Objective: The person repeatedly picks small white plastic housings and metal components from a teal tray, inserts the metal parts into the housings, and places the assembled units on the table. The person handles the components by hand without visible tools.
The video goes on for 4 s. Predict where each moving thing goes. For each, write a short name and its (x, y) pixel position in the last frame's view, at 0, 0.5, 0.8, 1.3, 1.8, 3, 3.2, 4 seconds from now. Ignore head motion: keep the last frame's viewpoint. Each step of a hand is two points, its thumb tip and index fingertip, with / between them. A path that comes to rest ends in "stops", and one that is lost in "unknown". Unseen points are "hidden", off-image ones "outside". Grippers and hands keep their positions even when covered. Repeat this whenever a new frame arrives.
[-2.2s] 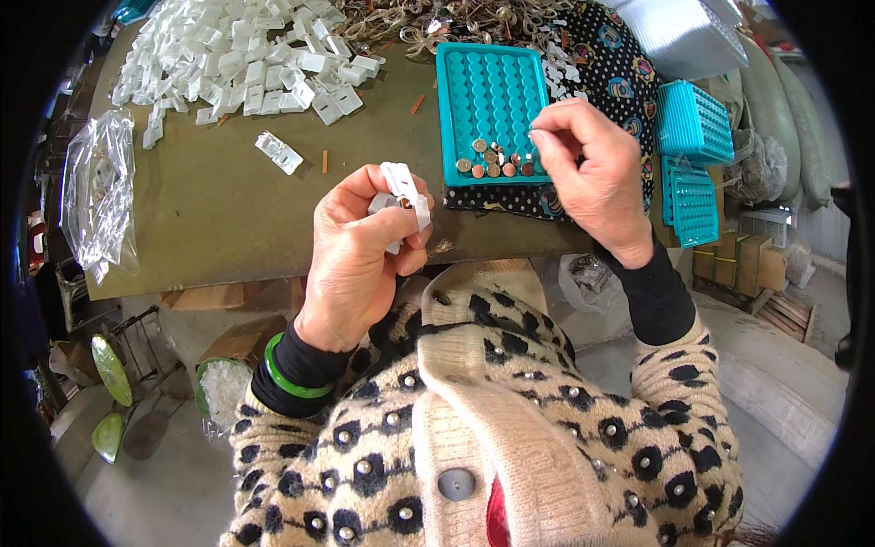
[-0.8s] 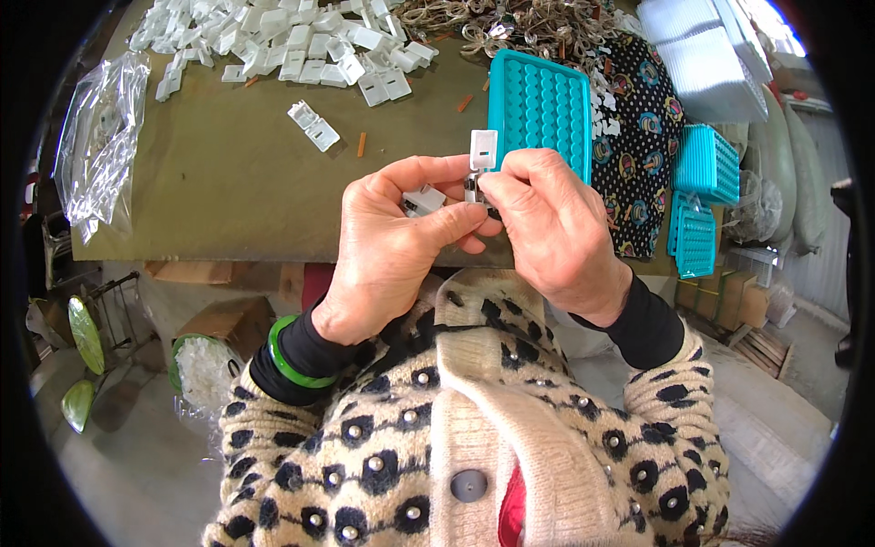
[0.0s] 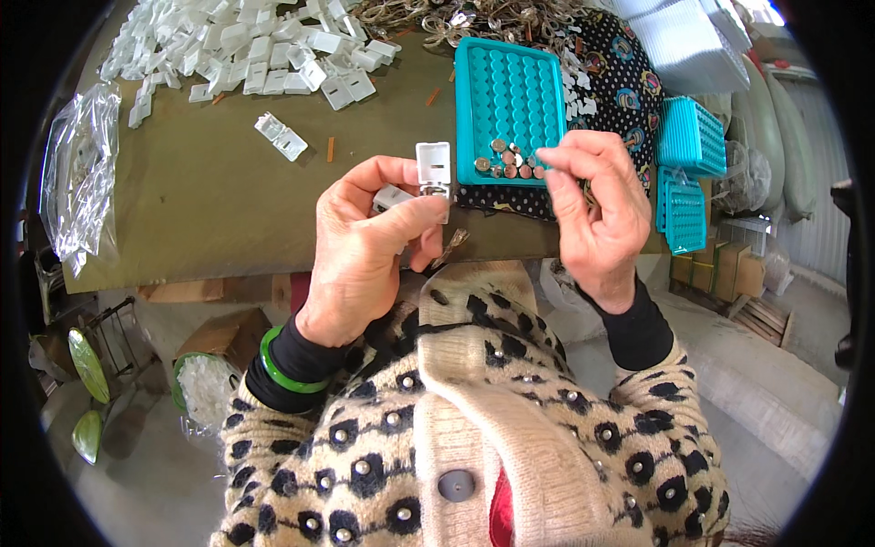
white hinged plastic housing: (433, 175) (464, 163) (466, 165) (450, 167) (429, 172) (445, 185) (451, 204) (420, 183)
closed white plastic housing: (391, 201) (404, 219) (410, 217) (392, 213) (370, 208) (391, 214) (423, 255) (383, 201)
silver button battery: (435, 189) (467, 177) (468, 179) hidden hidden hidden hidden hidden
silver button battery: hidden (532, 175) (492, 182) (452, 188) hidden hidden hidden hidden
left hand: (438, 197)/(431, 182) (441, 187)/(455, 154) (442, 190)/(454, 159) (429, 196)/(431, 168) (414, 202)/(414, 177) (408, 182)/(413, 169) (429, 199)/(429, 191) (404, 194)/(406, 166)
right hand: (549, 170)/(546, 157) (537, 180)/(546, 168) (498, 185)/(508, 175) (463, 187)/(465, 176) (438, 185)/(425, 134) (427, 210)/(420, 168) (423, 209)/(429, 169) (564, 152)/(563, 143)

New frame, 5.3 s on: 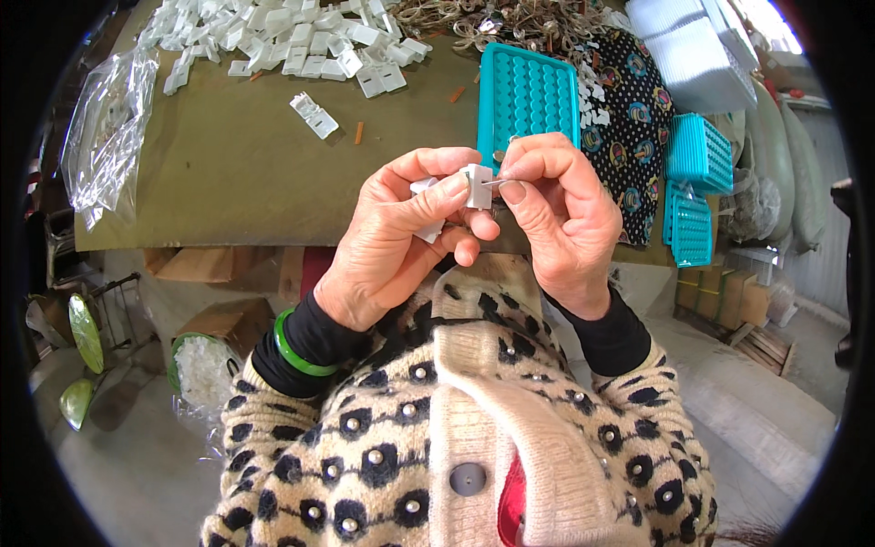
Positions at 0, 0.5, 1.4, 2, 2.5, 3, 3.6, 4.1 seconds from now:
white hinged plastic housing: (479, 186) (455, 180) (448, 187) hidden hidden hidden hidden hidden
closed white plastic housing: (425, 206) (403, 201) (400, 190) hidden hidden hidden hidden hidden
white hinged plastic housing: (313, 115) (313, 115) (313, 115) (313, 115) (315, 121) (326, 142) (351, 128) (349, 92)
thin white plastic tab: (496, 181) (474, 175) hidden hidden hidden hidden hidden hidden
left hand: (450, 178)/(470, 155) (427, 174)/(447, 151) (440, 182)/(443, 166) (116, 90)/(110, 62) (305, 131)/(324, 100) (339, 152)/(325, 142) (361, 157)/(361, 117) (382, 113)/(354, 88)
right hand: (502, 184)/(511, 177) (481, 174)/(491, 167) (481, 184)/(475, 176) (478, 222)/(484, 214) (479, 204)/(482, 201) outside outside (388, 92)/(383, 62)

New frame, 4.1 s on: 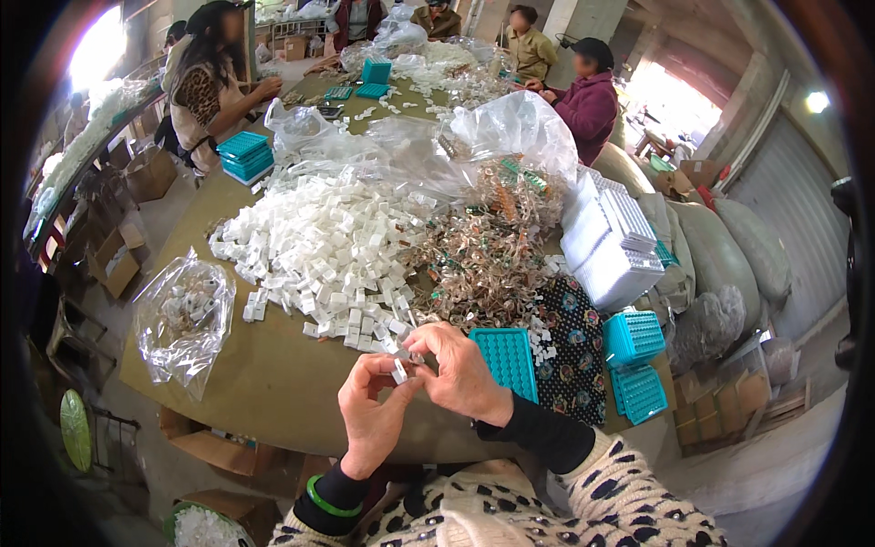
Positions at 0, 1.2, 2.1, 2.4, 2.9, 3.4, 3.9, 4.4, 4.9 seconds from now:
white hinged plastic housing: (399, 371) (384, 379) (374, 372) (381, 369) (401, 367) (398, 372) (385, 373) (388, 369) (384, 362)
small circuit board with coiled wire: (417, 358) (404, 382) (412, 383) (415, 384) (425, 377) (408, 384) (399, 380) (401, 377) (399, 370)
left hand: (415, 380)/(399, 366) (400, 380)/(388, 377) (395, 380)/(388, 377) (395, 379)/(393, 366) (401, 389)/(399, 362) (407, 395)/(394, 371) (394, 381)/(388, 371) (395, 380)/(392, 371) (391, 370)/(386, 346)
right hand: (415, 366)/(413, 349) (424, 389)/(416, 382) (425, 392)/(418, 383) (430, 385)/(429, 381) (436, 383)/(440, 379) (420, 388)/(423, 382) stops

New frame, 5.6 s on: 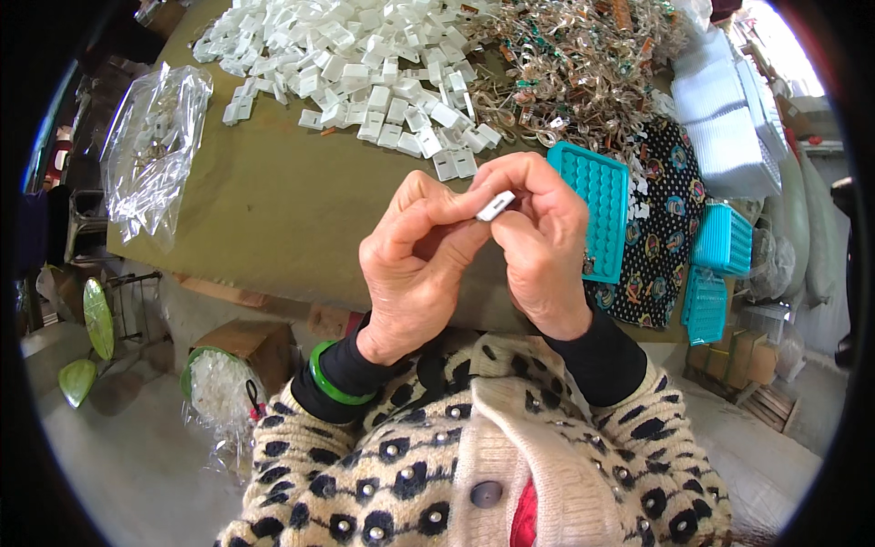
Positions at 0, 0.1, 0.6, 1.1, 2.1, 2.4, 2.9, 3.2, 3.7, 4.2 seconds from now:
white hinged plastic housing: (495, 208) (466, 186) (381, 164) (459, 205) (487, 217) (501, 221) (517, 225) (523, 227) (529, 235) (521, 236)
small circuit board with coiled wire: hidden hidden hidden (453, 216) (484, 228) (494, 234) (507, 239) (512, 245) stops
small circuit board with coiled wire: hidden hidden (402, 229) (378, 198) stops
silver button battery: hidden hidden hidden hidden hidden hidden (553, 255) (521, 249) (531, 245) hidden
left hand: (482, 223)/(484, 185) (466, 207)/(467, 172) (384, 180)/(388, 147) (458, 220)/(464, 193) (483, 234)/(488, 209) (495, 247)/(498, 211) (513, 260)/(511, 219) (517, 266)/(516, 228) (522, 271)/(522, 232) (516, 263)/(515, 234)
right hand: (491, 211)/(474, 180) (489, 212)/(469, 181) (578, 213)/(584, 208) (577, 251)/(583, 237) (601, 237)/(608, 232) (596, 262)/(597, 253) (564, 260)/(567, 249) (532, 261)/(535, 246) (550, 257)/(547, 239) (538, 265)/(537, 257)

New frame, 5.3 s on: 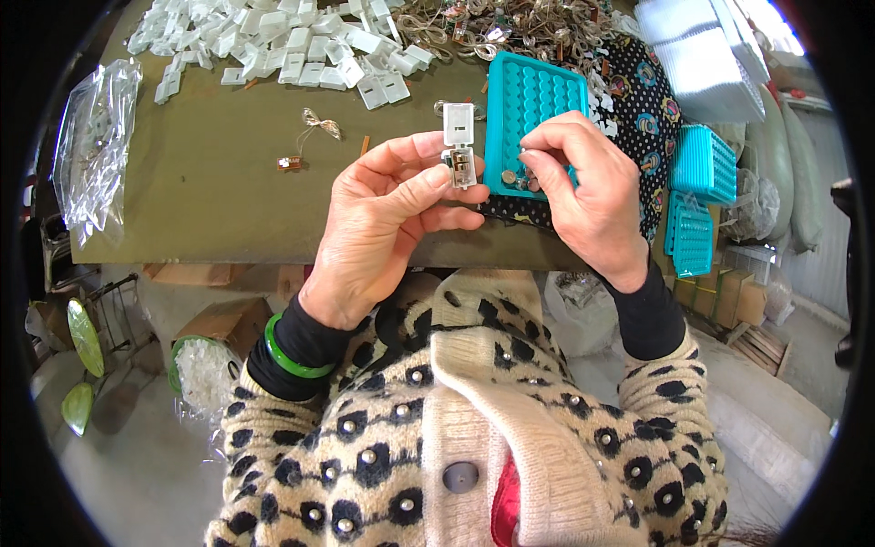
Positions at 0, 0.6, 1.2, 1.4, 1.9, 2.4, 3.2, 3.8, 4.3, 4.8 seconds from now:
white hinged plastic housing: (459, 145) (469, 153) (442, 167) (440, 163) (447, 166) (449, 180) (389, 161) (425, 170) (437, 177) (444, 196)
small circuit board with coiled wire: (450, 161) (458, 171) (433, 188) (430, 182) (432, 174) hidden hidden hidden hidden hidden
silver button battery: (461, 160) (467, 171) (449, 179) (442, 182) (443, 169) hidden hidden hidden hidden hidden
silver button battery: (524, 150) (474, 171) (452, 191) (444, 197) (445, 187) hidden hidden hidden hidden hidden
thin white plastic tab: hidden hidden hidden hidden hidden hidden hidden hidden (587, 181) (467, 186)
left hand: (435, 169)/(450, 137) (440, 179)/(454, 152) (428, 197)/(430, 169) (424, 190)/(424, 170) (416, 181)/(429, 161) (416, 173)/(432, 154) (368, 165)/(372, 134) (410, 172)/(421, 145) (427, 176)/(434, 146) (419, 192)/(434, 158)
right hand: (525, 158)/(535, 148) (484, 165)/(487, 158) (444, 174)/(442, 129) (450, 159)/(436, 102) (463, 148)/(460, 124) (441, 194)/(432, 147) (618, 141)/(613, 116) (595, 169)/(599, 159) (591, 185)/(595, 180) (482, 184)/(485, 176)

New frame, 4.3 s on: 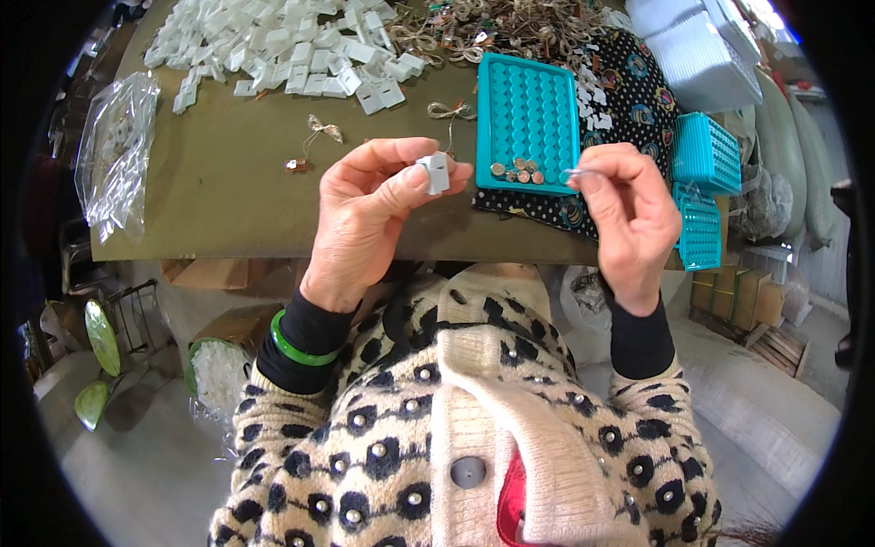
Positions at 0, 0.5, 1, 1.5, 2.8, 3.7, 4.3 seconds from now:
white hinged plastic housing: (433, 172) (438, 189) (435, 187) (295, 170) (335, 181) (366, 202) (365, 245)
small circuit board with coiled wire: (309, 144) (309, 144) (309, 144) (309, 144) (392, 155) (399, 168) (408, 201)
thin white plastic tab: (580, 171) (459, 179) (450, 180) (297, 168) hidden hidden hidden
left hand: (423, 172)/(430, 145) (413, 185)/(428, 154) (412, 182)/(427, 158) (266, 171)/(286, 140) (370, 166)/(368, 136) (354, 164)/(370, 161) (363, 187)/(381, 207)
right hand: (584, 175)/(587, 169) (473, 176)/(475, 168) (460, 183)/(461, 178) (373, 141)/(357, 134) (406, 165)/(390, 142) (419, 172)/(416, 159) (423, 195)/(423, 197)

